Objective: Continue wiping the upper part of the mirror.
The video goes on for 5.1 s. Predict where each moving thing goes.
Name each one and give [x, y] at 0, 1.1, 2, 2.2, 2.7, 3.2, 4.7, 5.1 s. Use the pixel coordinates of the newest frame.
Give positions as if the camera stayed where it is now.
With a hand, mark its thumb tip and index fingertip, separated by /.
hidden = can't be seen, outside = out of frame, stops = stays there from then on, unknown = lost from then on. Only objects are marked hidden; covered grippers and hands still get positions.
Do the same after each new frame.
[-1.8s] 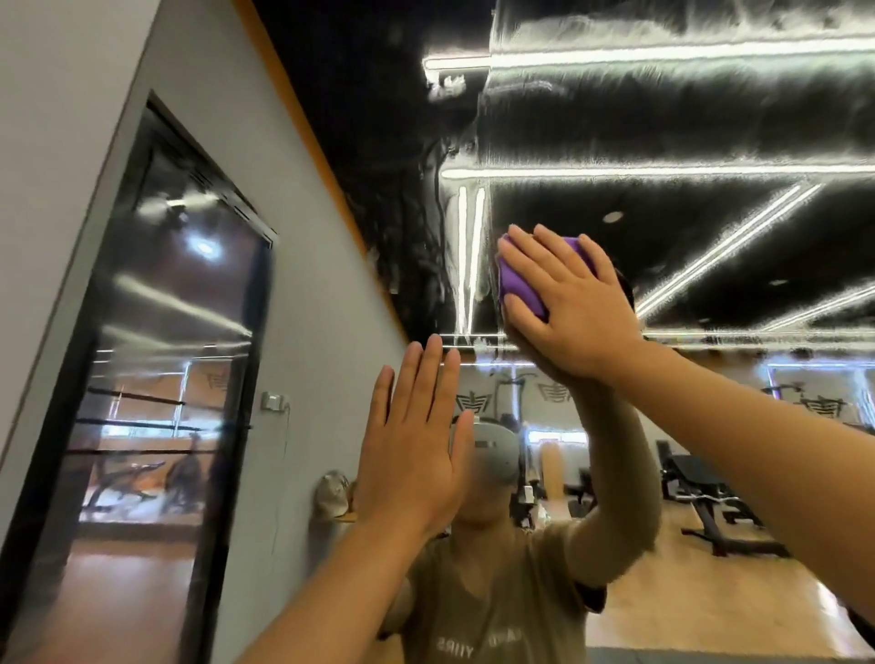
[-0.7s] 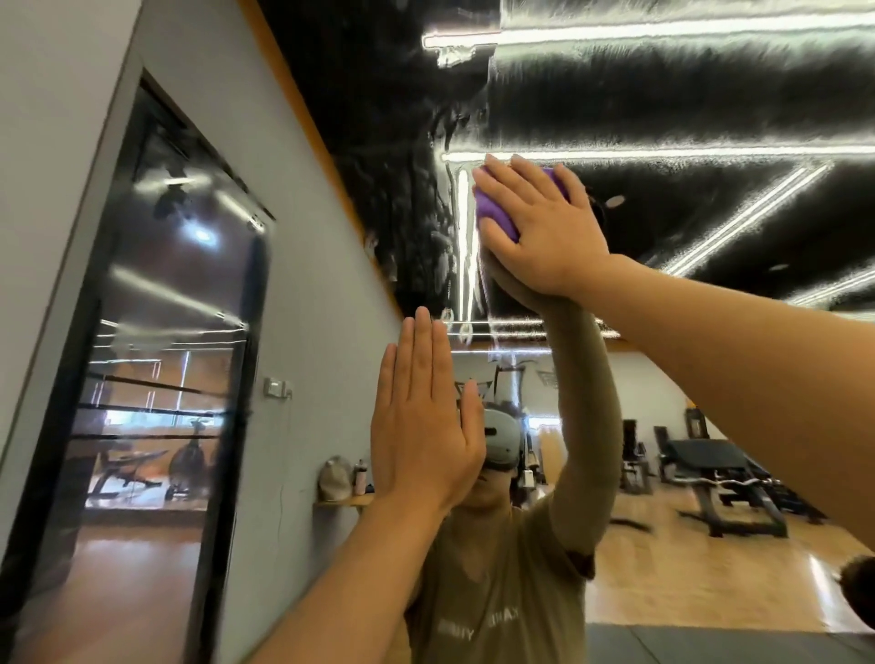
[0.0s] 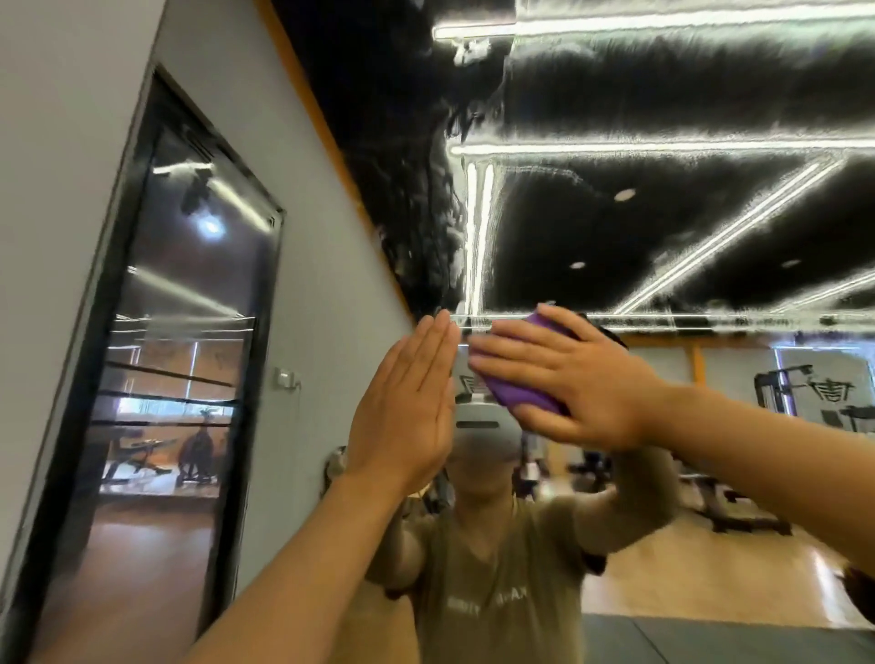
purple cleaning cloth: [533, 364] [609, 427] [727, 563] [723, 538] [742, 312] [751, 471] [792, 551] [829, 305]
left hand: [447, 377]/[449, 317] [502, 386]/[436, 316] [582, 443]/[554, 377] [587, 450]/[556, 382] [585, 450]/[557, 379] [601, 451]/[570, 394] [671, 461]/[627, 395] [701, 449]/[634, 390]
right hand: [513, 403]/[470, 354] [587, 463]/[547, 401] [681, 603]/[659, 516] [688, 577]/[652, 494] [704, 315]/[704, 258] [707, 500]/[689, 423] [757, 593]/[724, 509] [801, 322]/[769, 263]

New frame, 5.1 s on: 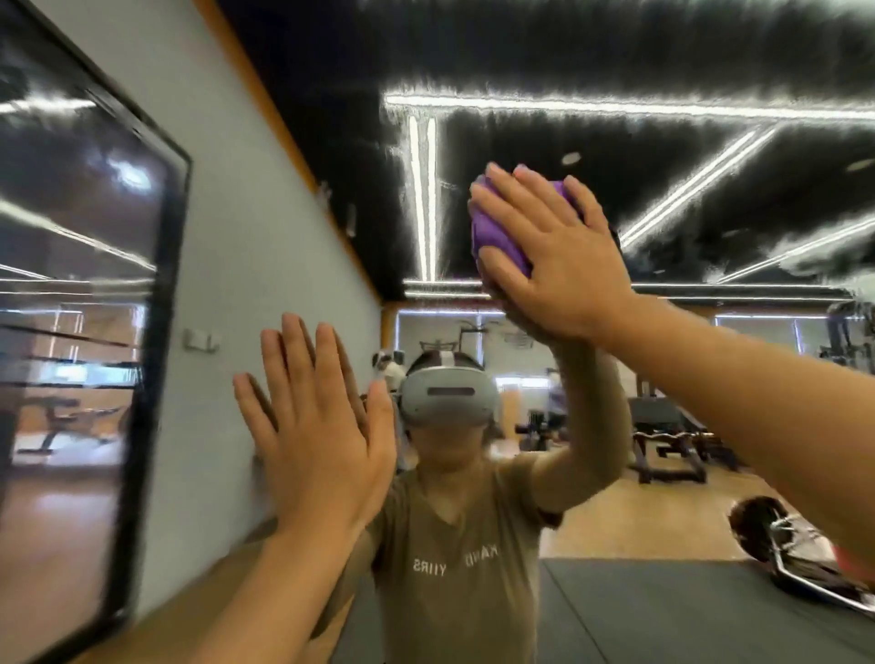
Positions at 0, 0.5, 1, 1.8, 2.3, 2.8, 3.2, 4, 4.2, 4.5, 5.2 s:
purple cleaning cloth: [524, 230] [552, 455] [579, 354] [607, 530] [671, 258] [720, 517] [731, 421] [791, 506] [790, 529] [789, 330] outside
left hand: [371, 379]/[315, 319] [397, 368]/[374, 306] [461, 380]/[434, 313] [462, 381]/[436, 315] [483, 386]/[433, 319] [487, 385]/[464, 323] [539, 386]/[463, 324] [543, 372]/[461, 322] [545, 372]/[466, 319] [556, 380]/[511, 314] [550, 380]/[512, 314]
right hand: [487, 246]/[478, 186] [517, 500]/[499, 421] [555, 388]/[525, 321] [603, 584]/[542, 524] [636, 275]/[618, 213] [688, 567]/[644, 488] [719, 464]/[654, 420] [746, 540]/[724, 458] [755, 578]/[721, 498] [755, 356]/[723, 292] [847, 560]/[812, 478]

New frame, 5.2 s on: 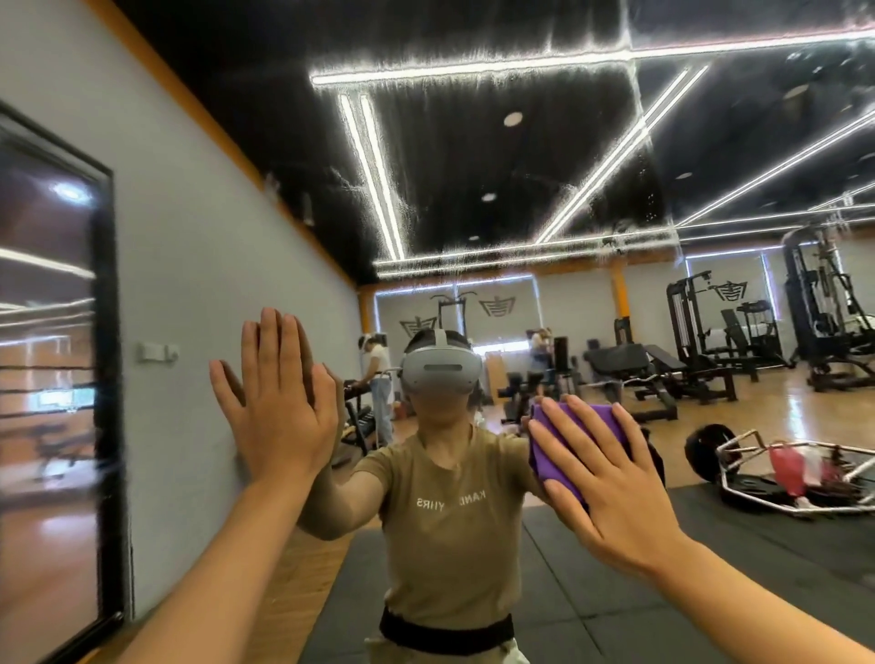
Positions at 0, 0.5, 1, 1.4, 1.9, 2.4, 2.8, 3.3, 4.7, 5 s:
purple cleaning cloth: [580, 449] [594, 219] [639, 419] [637, 242] [652, 408] [634, 270] [638, 348] [641, 430] [645, 345] [664, 442]
left hand: [312, 364]/[277, 313] [308, 362]/[274, 313] [309, 363]/[275, 314] [313, 363]/[274, 321] [315, 363]/[277, 329] [309, 361]/[273, 315] [310, 363]/[275, 315] [310, 362]/[275, 315] [366, 471]/[333, 417] [366, 470]/[332, 419]
right hand: [545, 473]/[533, 414] [563, 224]/[569, 176] [599, 427]/[623, 372] [594, 229]/[650, 193] [610, 406]/[662, 361] [596, 274]/[635, 224] [597, 357]/[623, 301] [597, 442]/[612, 381] [609, 361]/[629, 302] [627, 455]/[646, 394]

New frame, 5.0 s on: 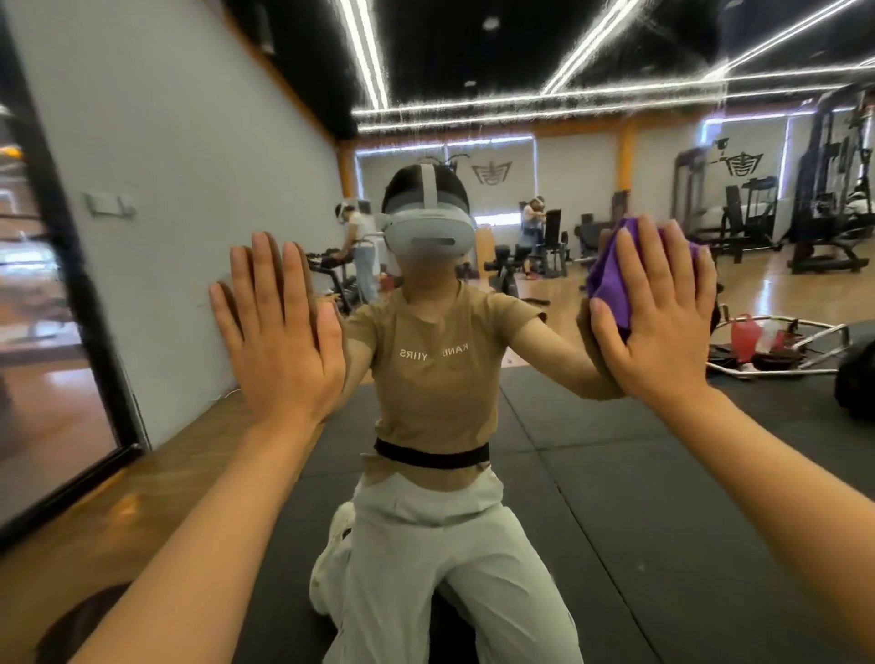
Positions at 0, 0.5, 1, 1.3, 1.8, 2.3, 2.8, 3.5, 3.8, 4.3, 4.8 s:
purple cleaning cloth: [643, 277] [633, 374] [629, 324] [631, 463] [652, 166] [619, 419] [596, 352] [567, 448] [562, 433] [554, 222] [528, 464]
right hand: [600, 290]/[634, 225] [591, 396]/[589, 335] [588, 345]/[595, 281] [591, 488]/[575, 436] [609, 184]/[619, 111] [579, 442]/[571, 385] [580, 387]/[542, 342] [531, 470]/[515, 417] [543, 468]/[504, 425] [509, 238]/[521, 168] [507, 498]/[470, 459]

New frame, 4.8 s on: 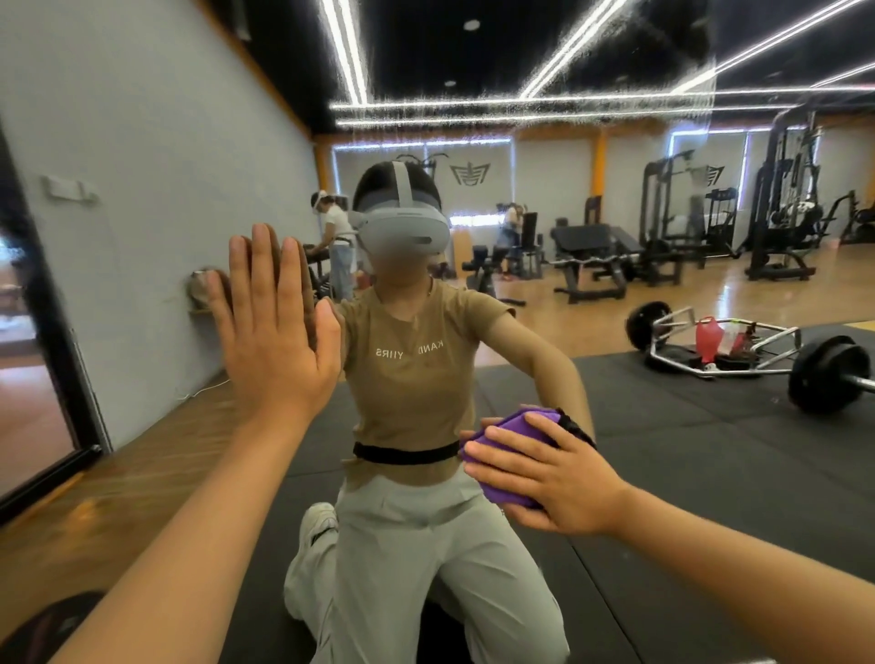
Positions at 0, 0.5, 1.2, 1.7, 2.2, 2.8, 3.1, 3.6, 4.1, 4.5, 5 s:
purple cleaning cloth: [520, 456] [515, 284] [500, 209] [470, 466] [464, 228] [406, 422] [402, 417] [386, 282] [392, 463] [378, 168] [355, 517]
left hand: [315, 295]/[275, 235] [313, 297]/[275, 236] [311, 296]/[275, 236] [314, 297]/[278, 238] [314, 300]/[280, 239] [300, 313]/[278, 251] [291, 324]/[279, 259] [237, 332]/[202, 266] [189, 404]/[160, 344] stops
right hand: [499, 490]/[463, 451] [473, 304]/[480, 236] [464, 233]/[454, 164] [451, 501]/[412, 460] [425, 254]/[416, 181] [371, 452]/[350, 399] [377, 452]/[342, 403] [349, 297]/[349, 229] [375, 501]/[331, 462] [333, 189]/[348, 111] [347, 553]/[293, 525]

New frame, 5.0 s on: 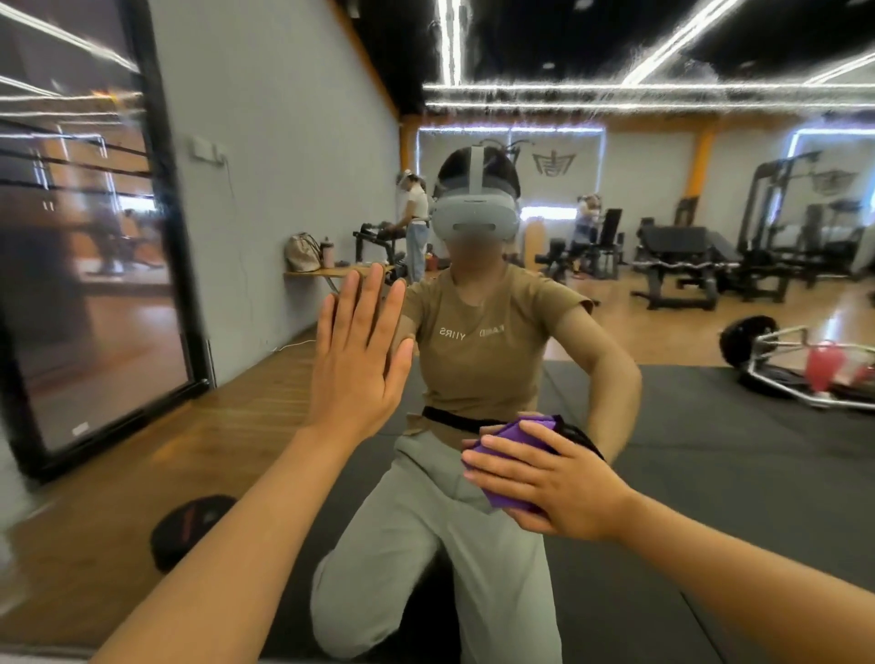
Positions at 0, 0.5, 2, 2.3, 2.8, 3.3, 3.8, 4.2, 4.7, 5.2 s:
purple cleaning cloth: [520, 463] [562, 162] [449, 457] [441, 374] [404, 207] [378, 410] [345, 124] [346, 421] [332, 139] [338, 455]
left hand: [405, 332]/[389, 275] [377, 331]/[370, 274] [347, 342]/[332, 281] [333, 334]/[311, 275] [303, 321]/[292, 261] [262, 313]/[241, 250] [226, 313]/[196, 252] [228, 325]/[205, 268] [239, 365]/[223, 312] [234, 396]/[216, 344]
right hand: [507, 495]/[466, 459] [518, 180]/[527, 107] [446, 488]/[400, 450] [429, 410]/[385, 369] [365, 233]/[362, 159] [386, 442]/[330, 420] [299, 155]/[296, 72] [334, 455]/[296, 413] [294, 177]/[283, 103] [328, 488]/[293, 447]

